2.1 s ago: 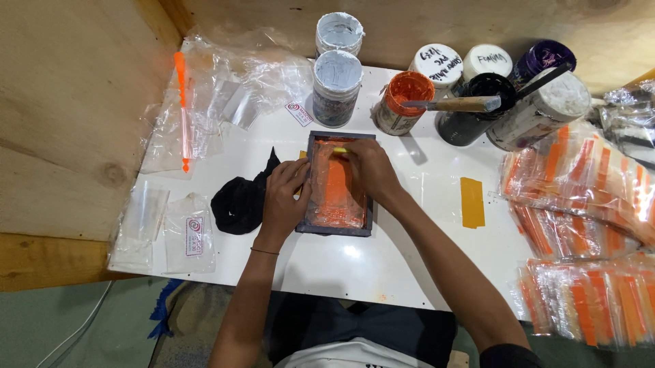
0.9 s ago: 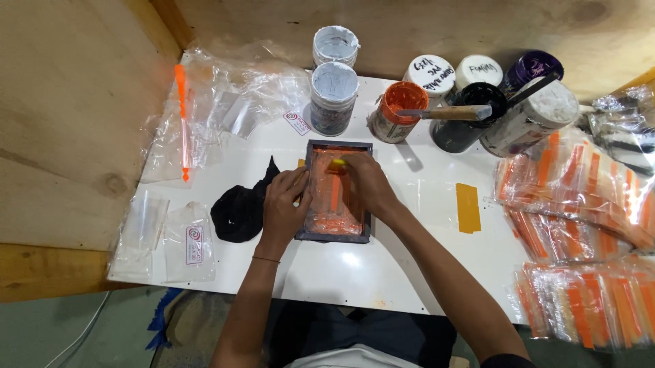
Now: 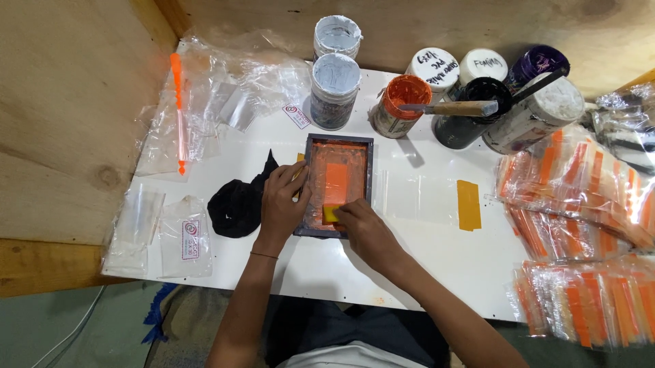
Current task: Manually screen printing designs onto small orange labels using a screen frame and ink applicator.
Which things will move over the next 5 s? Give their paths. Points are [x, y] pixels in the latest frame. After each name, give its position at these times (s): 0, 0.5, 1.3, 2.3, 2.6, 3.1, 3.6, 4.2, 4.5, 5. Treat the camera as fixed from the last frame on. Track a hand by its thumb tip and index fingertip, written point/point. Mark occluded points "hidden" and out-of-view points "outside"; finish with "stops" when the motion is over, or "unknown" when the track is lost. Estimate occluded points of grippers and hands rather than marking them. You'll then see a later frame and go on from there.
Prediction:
small yellow squeegee: [332, 214] [336, 156] [336, 199] [335, 202] [331, 212] [336, 166] [331, 214] [337, 160] [334, 179] [338, 166]
right hand: [342, 224]/[334, 217] [345, 159]/[338, 157] [345, 205]/[337, 200] [339, 212]/[334, 207] [339, 218]/[330, 217] [342, 174]/[337, 168] [342, 223]/[334, 216] [343, 165]/[335, 162] [336, 186]/[333, 180] [346, 170]/[339, 168]

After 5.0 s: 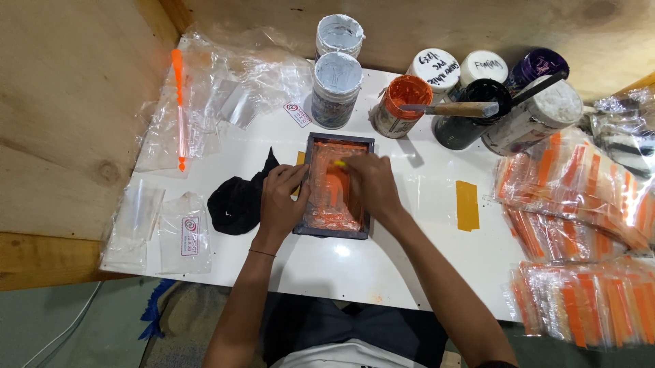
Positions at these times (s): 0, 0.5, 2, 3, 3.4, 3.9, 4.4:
small yellow squeegee: [339, 164] [334, 183] [336, 162] [328, 217] [339, 158] [334, 184] [328, 214]
right hand: [346, 168]/[339, 165] [342, 192]/[335, 185] [342, 167]/[333, 168] [341, 224]/[332, 216] [349, 163]/[340, 157] [339, 192]/[336, 187] [340, 219]/[331, 216]

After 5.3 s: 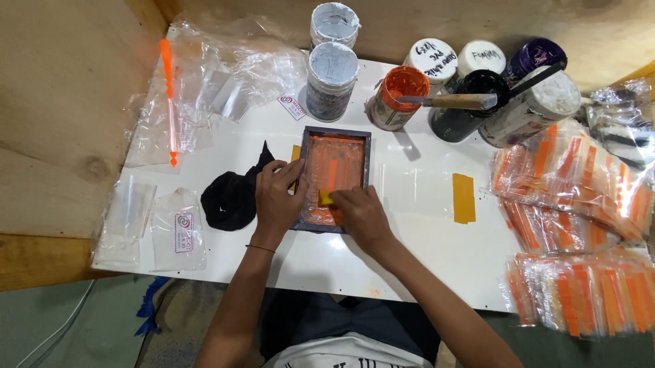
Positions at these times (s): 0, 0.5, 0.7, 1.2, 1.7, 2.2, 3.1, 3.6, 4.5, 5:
small yellow squeegee: [326, 198] [330, 173] [334, 152] [335, 149] [330, 184] [332, 160] [335, 153] [329, 187] [328, 191] [334, 168]
right hand: [333, 206]/[328, 200] [341, 180]/[331, 174] [344, 158]/[334, 151] [344, 152]/[335, 147] [334, 193]/[331, 187] [338, 165]/[333, 164] [346, 158]/[338, 155] [337, 198]/[330, 190] [341, 197]/[329, 191] [341, 177]/[333, 173]

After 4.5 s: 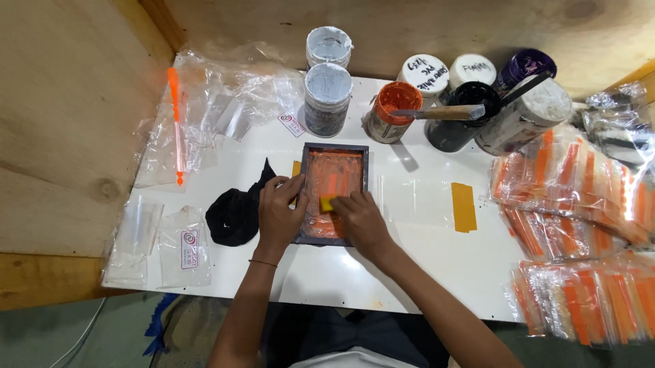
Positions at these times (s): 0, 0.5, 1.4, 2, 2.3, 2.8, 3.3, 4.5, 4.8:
small yellow squeegee: [327, 204] [332, 181] [335, 177] [329, 195] [326, 220] [332, 173] [331, 205] [337, 204] [329, 224]
right hand: [341, 209]/[328, 204] [339, 190]/[332, 186] [345, 181]/[337, 180] [338, 203]/[330, 198] [338, 229]/[330, 222] [341, 177]/[332, 175] [335, 214]/[331, 209] [346, 214]/[340, 208] [345, 231]/[336, 226]

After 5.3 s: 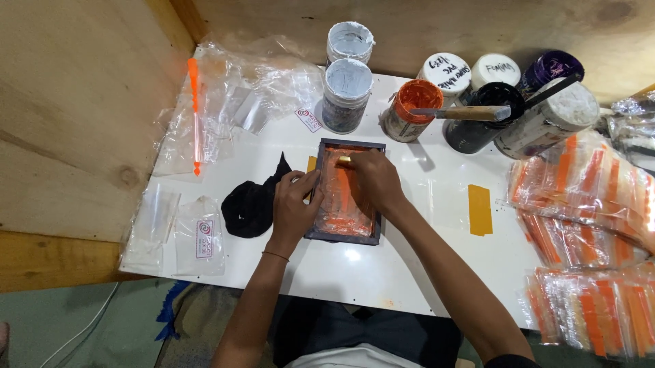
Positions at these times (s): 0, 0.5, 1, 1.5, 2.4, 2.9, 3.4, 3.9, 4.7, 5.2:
small yellow squeegee: [344, 159] [341, 210] [347, 175] [345, 173] [349, 181] [346, 216] [346, 215] [345, 162] [341, 209] [349, 179]
right hand: [350, 162]/[347, 165] [351, 219]/[345, 215] [358, 177]/[347, 175] [350, 183]/[345, 177] [355, 187]/[354, 181] [354, 227]/[348, 220] [355, 226]/[350, 220] [357, 172]/[349, 164] [350, 218]/[345, 212] [361, 189]/[346, 176]

